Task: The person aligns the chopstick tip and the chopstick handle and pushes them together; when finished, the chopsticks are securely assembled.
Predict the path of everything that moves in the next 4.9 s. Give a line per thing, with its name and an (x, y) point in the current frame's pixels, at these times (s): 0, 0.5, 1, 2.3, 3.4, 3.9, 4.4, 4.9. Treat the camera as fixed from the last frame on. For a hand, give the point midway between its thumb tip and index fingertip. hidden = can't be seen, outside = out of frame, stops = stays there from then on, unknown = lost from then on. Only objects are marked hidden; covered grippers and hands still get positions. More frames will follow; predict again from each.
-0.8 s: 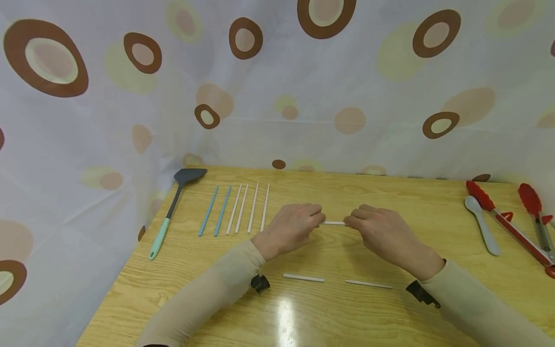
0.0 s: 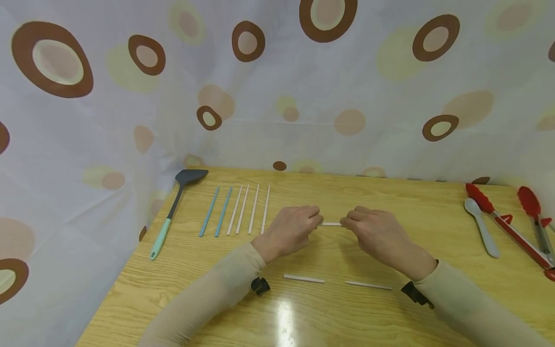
white chopstick handle: (323, 224) (323, 223) (325, 223) (280, 220) stops
white chopstick tip: (341, 225) (341, 224) (340, 223) (284, 193) (280, 196) stops
white chopstick handle: (304, 279) (304, 279) (304, 279) (304, 279) (304, 279) (304, 279) (312, 281) (314, 261)
white chopstick tip: (369, 285) (369, 285) (369, 285) (369, 285) (362, 284) (360, 282) (356, 275) (355, 267)
left hand: (316, 221) (321, 222) (326, 223) (288, 209) (286, 210) (316, 241) (319, 277) (317, 255)
right hand: (353, 222) (353, 222) (352, 220) (360, 284) (361, 278) (359, 275) (357, 268) (356, 267)

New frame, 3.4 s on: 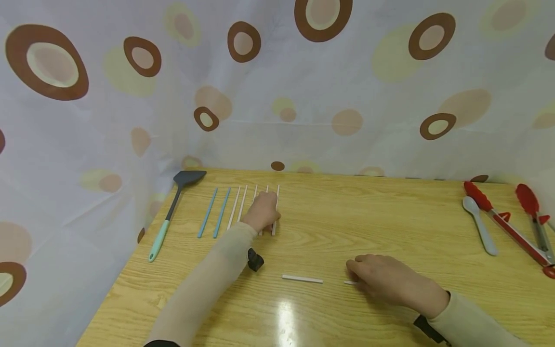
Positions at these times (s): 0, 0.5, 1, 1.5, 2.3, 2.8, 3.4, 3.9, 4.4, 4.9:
white chopstick handle: (303, 279) (303, 279) (310, 281) (312, 261) (319, 238) (323, 239) stops
white chopstick tip: (360, 283) (358, 282) (354, 275) (352, 267) (349, 239) (348, 239) (347, 240) stops
left hand: (284, 211) (314, 241) (317, 277) (315, 255) (325, 238) (327, 239) (325, 241) stops
right hand: (359, 278) (357, 275) (355, 268) (354, 267) (351, 241) (353, 241) (358, 243) (359, 241) stops

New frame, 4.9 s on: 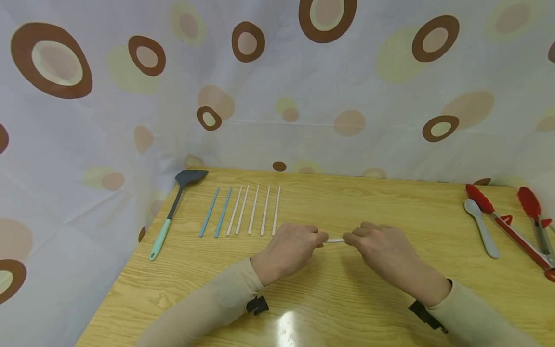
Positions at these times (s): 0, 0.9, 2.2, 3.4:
white chopstick handle: (328, 240) (317, 249) (295, 228) (293, 223)
white chopstick tip: (344, 240) (331, 212) (296, 203) (293, 197)
left hand: (323, 241) (330, 233) (302, 218) (298, 212)
right hand: (358, 239) (338, 209) (302, 201) (298, 203)

